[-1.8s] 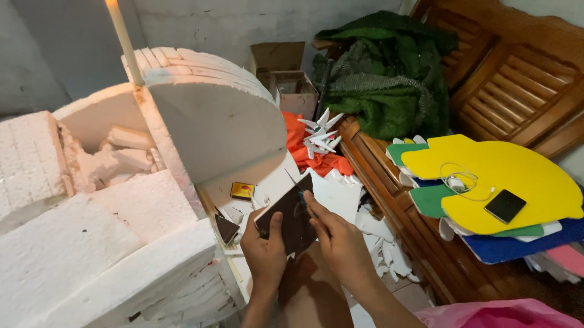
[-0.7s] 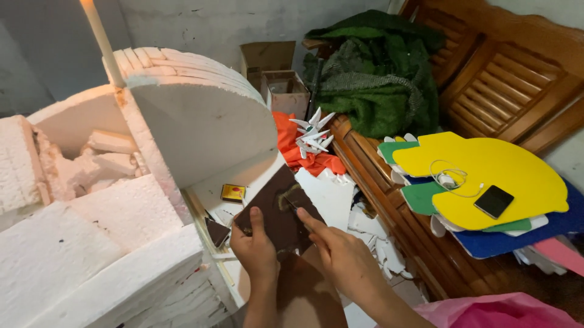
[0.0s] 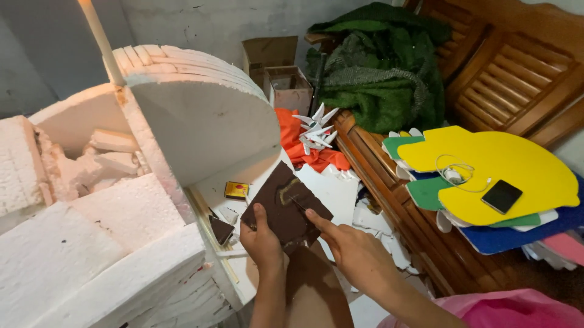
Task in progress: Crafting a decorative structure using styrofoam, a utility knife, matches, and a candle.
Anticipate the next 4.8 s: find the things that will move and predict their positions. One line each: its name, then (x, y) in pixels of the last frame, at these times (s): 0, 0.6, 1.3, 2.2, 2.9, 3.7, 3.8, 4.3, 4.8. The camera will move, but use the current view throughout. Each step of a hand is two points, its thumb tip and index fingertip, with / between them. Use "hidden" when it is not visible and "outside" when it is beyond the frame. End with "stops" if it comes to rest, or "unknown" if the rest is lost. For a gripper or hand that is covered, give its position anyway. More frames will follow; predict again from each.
blue utility knife: (303, 210) (315, 199) (306, 210) (287, 213) (292, 210) (311, 222) (311, 222) (326, 231) hidden
brown-faced foam board: (286, 208) (299, 206) (286, 197) (271, 193) (272, 182) (279, 172) (279, 171) (278, 159) (293, 199)
left hand: (254, 208)/(259, 207) (281, 207)/(286, 211) (272, 209)/(277, 207) (258, 209)/(264, 203) (257, 195)/(262, 190) (262, 185)/(267, 179) (263, 184)/(267, 178) (264, 180)/(271, 173) (265, 218)/(280, 203)
right hand: (326, 240)/(311, 212) (345, 216)/(324, 202) (319, 238)/(310, 202) (305, 243)/(293, 208) (310, 243)/(298, 205) (326, 256)/(314, 217) (328, 258)/(316, 219) (342, 264)/(330, 227) (307, 233)/(298, 232)

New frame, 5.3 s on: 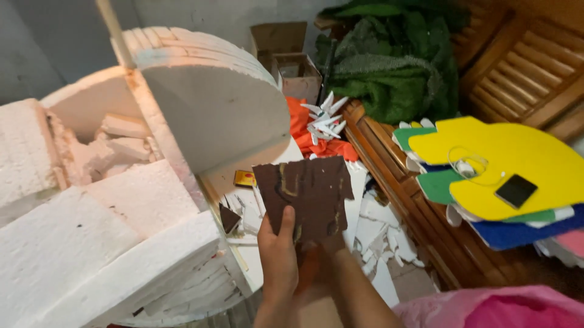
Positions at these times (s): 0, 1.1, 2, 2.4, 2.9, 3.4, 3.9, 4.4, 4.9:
brown-faced foam board: (304, 199) (312, 217) (320, 240) (316, 243) (321, 249) (307, 257) (304, 247) (305, 292) (293, 297)
L-shaped brown foam offcut: hidden hidden hidden hidden hidden (343, 249) (349, 213) (304, 188) (296, 165)
left hand: (287, 212)/(291, 202) (296, 214)/(303, 213) (311, 240)/(312, 235) (308, 239)/(312, 233) (314, 245)/(315, 244) (313, 249)/(314, 245) (314, 257)/(314, 236) (308, 283)/(307, 262) (292, 286)/(288, 269)
right hand: (353, 190)/(312, 190) (339, 214)/(325, 208) (328, 219)/(332, 219) (316, 205)/(329, 227) (310, 217)/(322, 228) (307, 218)/(325, 234) (329, 191)/(336, 189) (293, 163)/(281, 152) (278, 146)/(273, 134)

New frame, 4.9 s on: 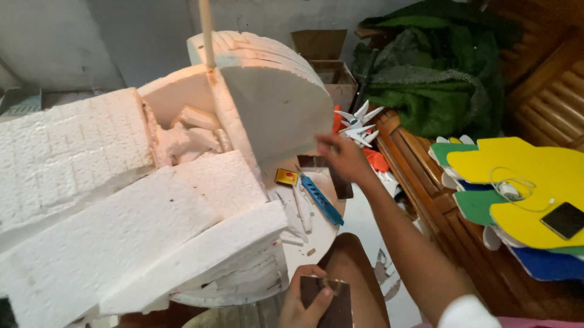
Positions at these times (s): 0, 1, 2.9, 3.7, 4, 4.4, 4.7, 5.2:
blue utility knife: (320, 200) (320, 200) (312, 188) (307, 186) (310, 185) (316, 185) (312, 165) (332, 160)
brown-faced foam board: (327, 302) (255, 145) (206, 180) (223, 173) (222, 176) (223, 182) (231, 177) (230, 177)
right hand: (322, 153)/(317, 141) (280, 131)/(278, 130) (306, 210)/(315, 193) (305, 201)/(316, 189) (316, 199)/(320, 189) (331, 193)/(319, 199) (341, 177)/(304, 157) (343, 176)/(326, 139)

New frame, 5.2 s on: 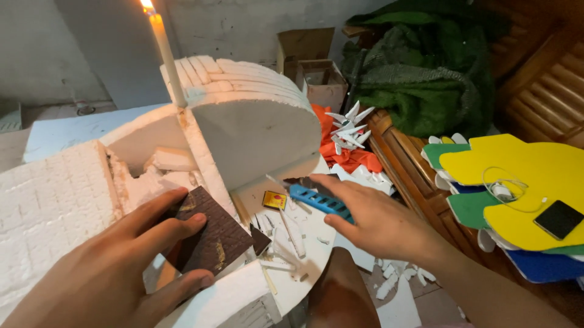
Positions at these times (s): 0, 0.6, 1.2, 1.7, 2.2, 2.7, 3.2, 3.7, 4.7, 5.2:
blue utility knife: (319, 201) (339, 232) (351, 249) (353, 219) (383, 241) (377, 248) (361, 250) (339, 256) (346, 266) (362, 269)
brown-faced foam board: (208, 235) (193, 239) stops
small white foam sliver: hidden hidden (319, 241) (320, 236) (316, 226) (313, 219) (304, 222) stops
left hand: (206, 279)/(190, 232) (318, 278)/(298, 255) (321, 250)/(328, 249) (315, 251)/(322, 252) (321, 224)/(313, 234) (318, 219)/(307, 228) (346, 237)/(354, 236) (346, 266)/(343, 252) (348, 273)/(352, 266) (369, 286)/(365, 275)
right hand: (332, 219)/(311, 177) (349, 255)/(331, 222) (363, 269)/(345, 236) (363, 236)/(352, 214) (397, 235)/(373, 229) (391, 242)/(368, 237) (373, 245)/(355, 236) (348, 241)/(344, 233) (423, 237)/(425, 238) (395, 276)/(386, 271)

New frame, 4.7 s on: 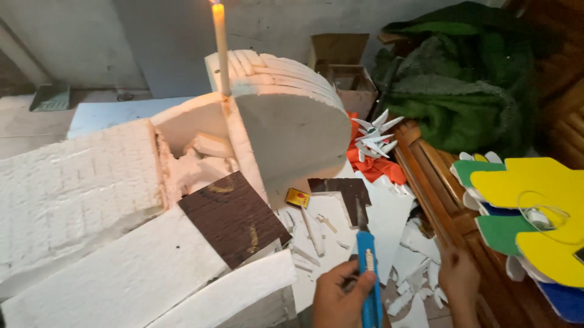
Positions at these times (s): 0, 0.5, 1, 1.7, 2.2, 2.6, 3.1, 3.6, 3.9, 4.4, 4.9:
blue utility knife: (368, 272) (385, 275) (359, 263) (352, 238) (361, 238) (373, 241) (398, 219) (409, 216) (396, 218) (392, 238) (385, 240)
brown-faced foam board: (234, 220) (234, 220) (234, 220) (231, 223) (225, 228) (232, 225) (244, 223) (236, 209) (223, 209) (240, 215) (241, 220)
left hand: (369, 279)/(373, 272) (392, 293)/(387, 283) unknown
right hand: (446, 254)/(448, 257) (413, 290)/(403, 285) (354, 297)/(351, 257) (363, 292)/(347, 252) (356, 294)/(362, 274) (366, 247)/(348, 216) (392, 227)/(380, 190) (416, 222)/(397, 188) (406, 224)/(387, 190) (486, 309)/(411, 248) (382, 283)/(396, 260)

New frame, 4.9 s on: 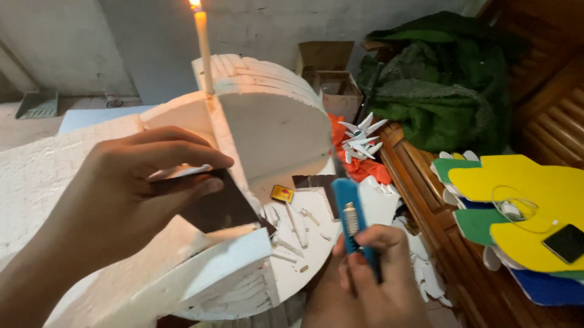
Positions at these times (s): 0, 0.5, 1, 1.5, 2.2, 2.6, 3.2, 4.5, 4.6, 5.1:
blue utility knife: (353, 223) (275, 217) (263, 215) (266, 220) (265, 228) (265, 231) (329, 172) (277, 163) (269, 166) (267, 166)
brown-faced foam board: (212, 202) (217, 200) (211, 197) (209, 197) (198, 197) (170, 175) (260, 197) (219, 196) (216, 200) (215, 205)
left hand: (207, 188)/(226, 170) (217, 185)/(235, 166) (206, 171)/(218, 156) (204, 171)/(215, 158) (185, 166)/(197, 153) (151, 138)/(165, 123) (256, 188)/(263, 172) (172, 194)/(175, 181) (171, 197)/(177, 184) (208, 223)/(206, 193)
right hand: (351, 263)/(362, 241) (307, 282)/(289, 221) (298, 286)/(278, 217) (301, 285)/(278, 225) (305, 288)/(275, 234) (300, 288)/(277, 232) (303, 216)/(303, 193) (254, 198)/(267, 215) (251, 201)/(267, 218) (249, 202)/(255, 209)

